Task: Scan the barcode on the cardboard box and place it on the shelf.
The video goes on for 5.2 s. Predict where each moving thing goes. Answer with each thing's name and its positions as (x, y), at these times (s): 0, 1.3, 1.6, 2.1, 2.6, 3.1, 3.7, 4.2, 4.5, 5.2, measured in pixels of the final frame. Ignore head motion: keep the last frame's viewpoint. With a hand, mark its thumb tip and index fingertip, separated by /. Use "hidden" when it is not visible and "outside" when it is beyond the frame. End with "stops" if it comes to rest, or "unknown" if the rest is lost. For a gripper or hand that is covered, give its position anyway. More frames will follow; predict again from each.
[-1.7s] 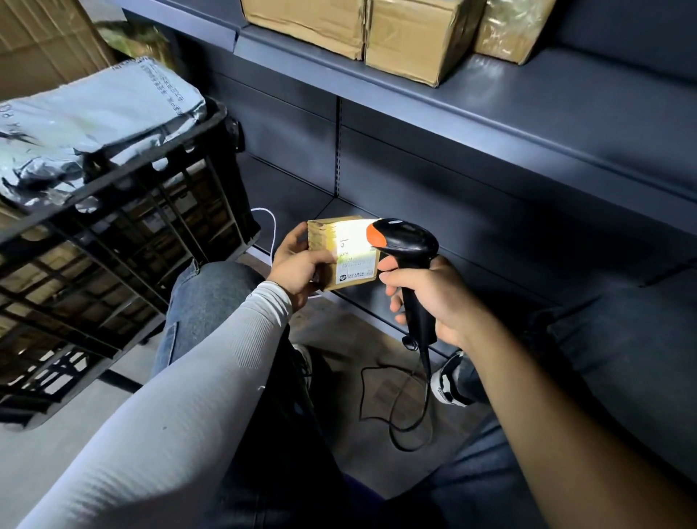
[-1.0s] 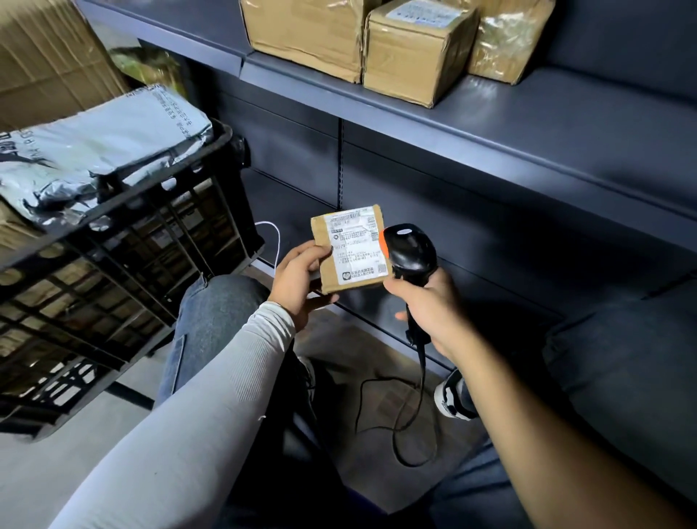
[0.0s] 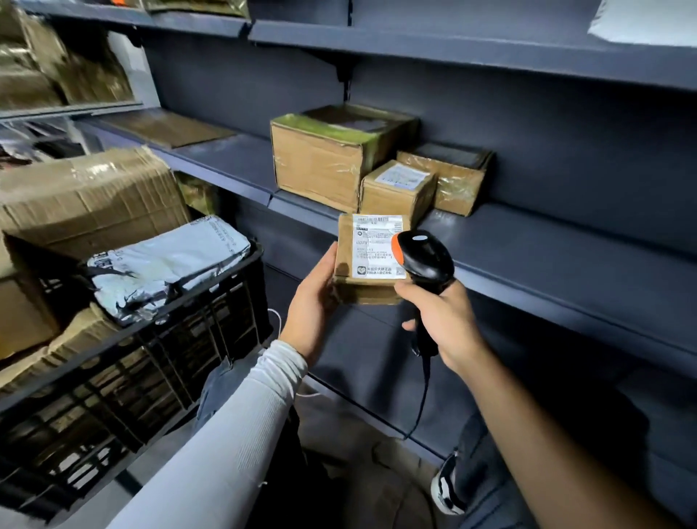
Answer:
black and orange barcode scanner: (424, 265) (511, 232) (498, 215) (492, 210) (446, 225) (302, 220) (134, 145) (139, 155) (144, 154) (230, 123)
small cardboard box with white label: (370, 257) (459, 219) (451, 209) stops
medium cardboard box with clear tape: (93, 207) (93, 207) (93, 207) (93, 207) (93, 207) (93, 207) (93, 207) (95, 195) (91, 194) (151, 153)
left hand: (335, 253)/(360, 242) (459, 268)/(465, 226) (454, 251)/(453, 216) (452, 247)/(451, 211) (412, 263)/(405, 230) (276, 242)/(263, 206) (106, 197)/(76, 161) (116, 197)/(99, 178) (109, 199)/(96, 170) (184, 178)/(160, 133)
right hand: (397, 285)/(400, 273) (476, 247)/(479, 236) (467, 229)/(471, 225) (458, 224)/(467, 223) (429, 249)/(428, 241) (287, 240)/(293, 240) (125, 174)/(138, 181) (126, 177)/(139, 175) (133, 178)/(140, 173) (211, 152)/(219, 145)

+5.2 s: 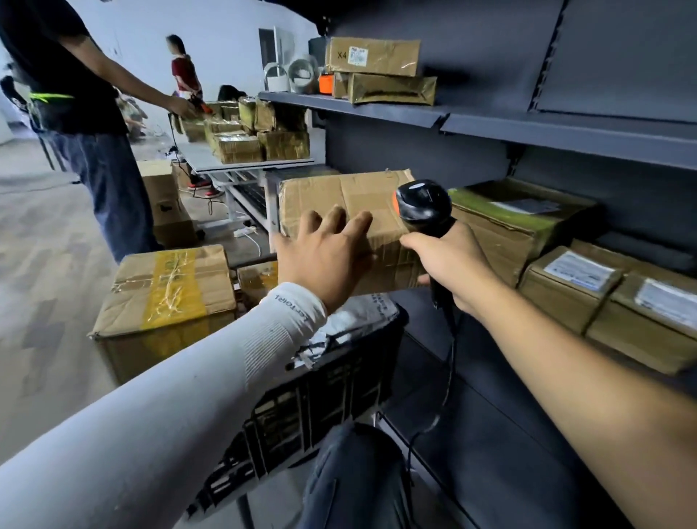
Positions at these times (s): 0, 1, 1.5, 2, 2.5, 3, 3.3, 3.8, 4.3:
black and orange barcode scanner: (425, 212) (580, 424) (605, 494) (630, 511) (635, 506) (633, 522) (638, 520) (652, 521) outside
medium cardboard box with clear tape: (351, 229) (474, 357) (497, 419) (523, 455) (504, 460) (505, 480) (510, 476) (523, 479) (517, 498)
left hand: (373, 254)/(362, 214) (488, 431)/(481, 371) (510, 494)/(506, 433) (495, 453)/(468, 413) (424, 413)/(448, 439) (428, 413)/(447, 445) (440, 434)/(437, 449) (450, 446)/(452, 457) (448, 435)/(453, 454)
right hand: (402, 235)/(408, 228) (548, 449)/(554, 461) (567, 514)/(579, 523) (586, 520)/(587, 527) (589, 509)/(598, 510) (601, 510)/(597, 524) (606, 509)/(591, 511) (629, 519)/(613, 523) outside

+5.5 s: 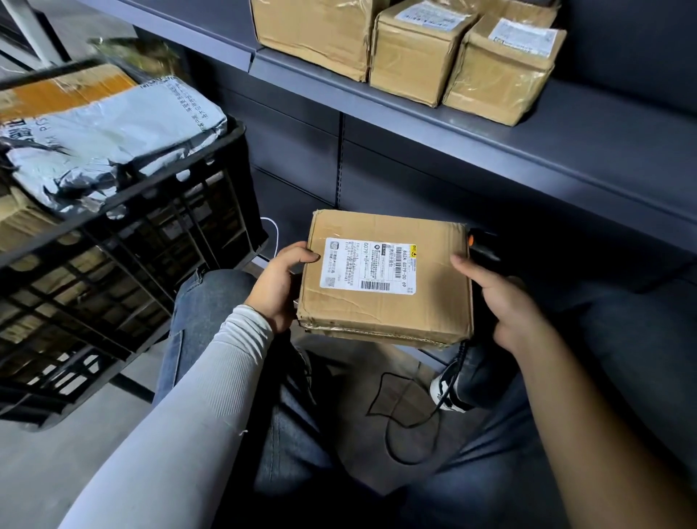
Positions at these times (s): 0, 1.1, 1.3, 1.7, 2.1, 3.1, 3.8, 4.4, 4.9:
black and orange barcode scanner: (484, 251) (519, 230) (514, 227) (488, 220) (464, 239) (448, 254) (433, 243) (437, 137) outside
medium cardboard box with clear tape: (387, 278) (405, 267) (408, 274) (397, 278) (374, 234) (367, 240) (342, 225) (311, 89) outside
left hand: (318, 260)/(329, 255) (339, 263)/(344, 273) (359, 276)/(361, 292) (354, 303)/(357, 271) (350, 270)/(329, 245) (347, 271)/(323, 248) (300, 257)/(300, 237) (247, 143)/(250, 121) outside
right hand: (444, 260)/(446, 268) (470, 247)/(479, 247) (469, 241)/(485, 237) (459, 236)/(465, 242) (431, 258)/(429, 252) (416, 282)/(408, 275) (398, 268)/(403, 258) (383, 176)/(390, 140) (396, 44)/(415, 13)

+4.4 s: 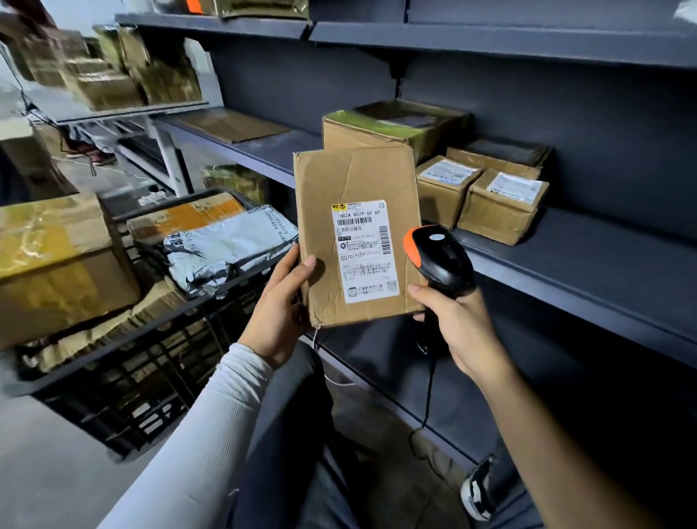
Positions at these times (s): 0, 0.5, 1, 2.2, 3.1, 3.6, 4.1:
black and orange barcode scanner: (440, 264) (460, 193) (431, 157) (386, 114) hidden hidden hidden
medium cardboard box with clear tape: (360, 236) (359, 156) (352, 137) (384, 95) (392, 86) (396, 82) (371, 89)
left hand: (319, 262)/(319, 245) (289, 173)/(311, 178) (295, 140)/(303, 153) (377, 124)/(356, 79) unknown
right hand: (404, 285)/(409, 265) (411, 217)/(420, 207) (392, 184)/(400, 196) (368, 141)/(374, 98) unknown

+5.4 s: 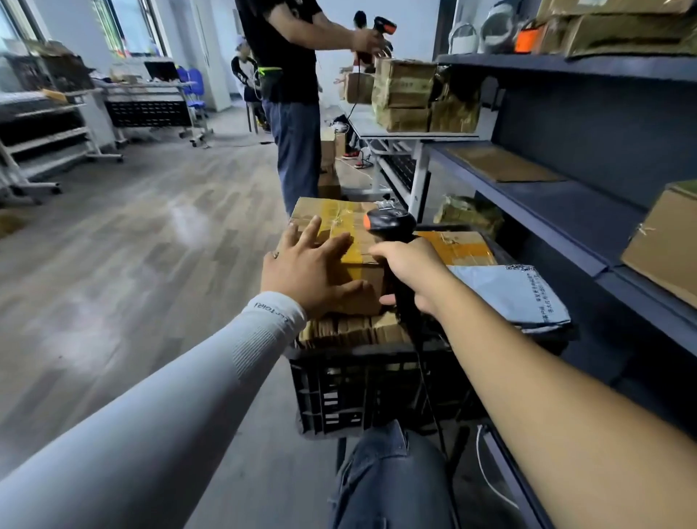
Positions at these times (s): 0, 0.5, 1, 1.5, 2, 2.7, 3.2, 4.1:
black and orange barcode scanner: (392, 228) (440, 221) outside outside outside outside outside outside
cardboard box with yellow tape: (340, 249) (355, 237) (602, 294) outside outside outside outside outside
left hand: (368, 280)/(347, 232) (403, 279)/(384, 231) (652, 394)/(628, 325) outside outside (550, 481)/(577, 525) (538, 475)/(562, 508) (590, 526)/outside
right hand: (367, 251)/(374, 252) (411, 249)/(418, 245) (687, 366)/outside outside outside outside outside outside

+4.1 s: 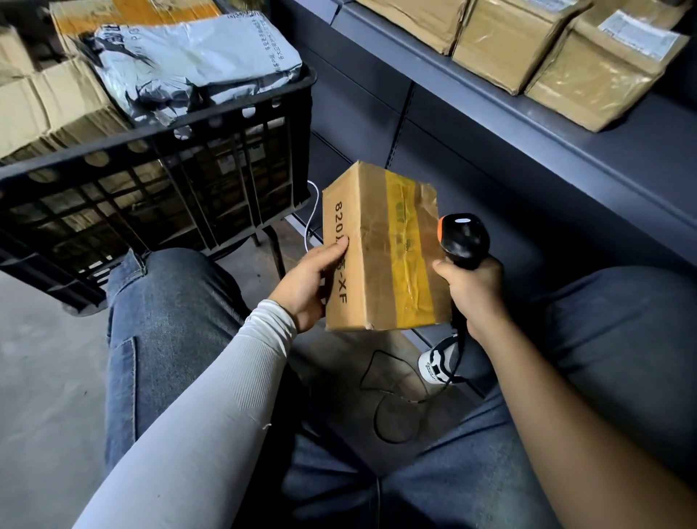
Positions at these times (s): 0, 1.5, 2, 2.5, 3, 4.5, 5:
black and orange barcode scanner: (464, 242) (437, 243) (429, 256) (434, 255) (464, 229) (412, 267) (456, 235)
cardboard box with yellow tape: (383, 249) (385, 294) (393, 280) (394, 275) (375, 233) (352, 228) (363, 209)
left hand: (346, 240)/(355, 253) (361, 279)/(368, 265) (352, 259)/(382, 273) (343, 252)/(366, 265) (328, 227)/(347, 241) (323, 238)/(325, 239) (313, 209)/(329, 227)
right hand: (433, 261)/(442, 263) (394, 271)/(414, 269) (374, 271)/(423, 255) (382, 287)/(411, 259) (431, 268)/(421, 238) (389, 295)/(384, 288) (422, 254)/(424, 245)

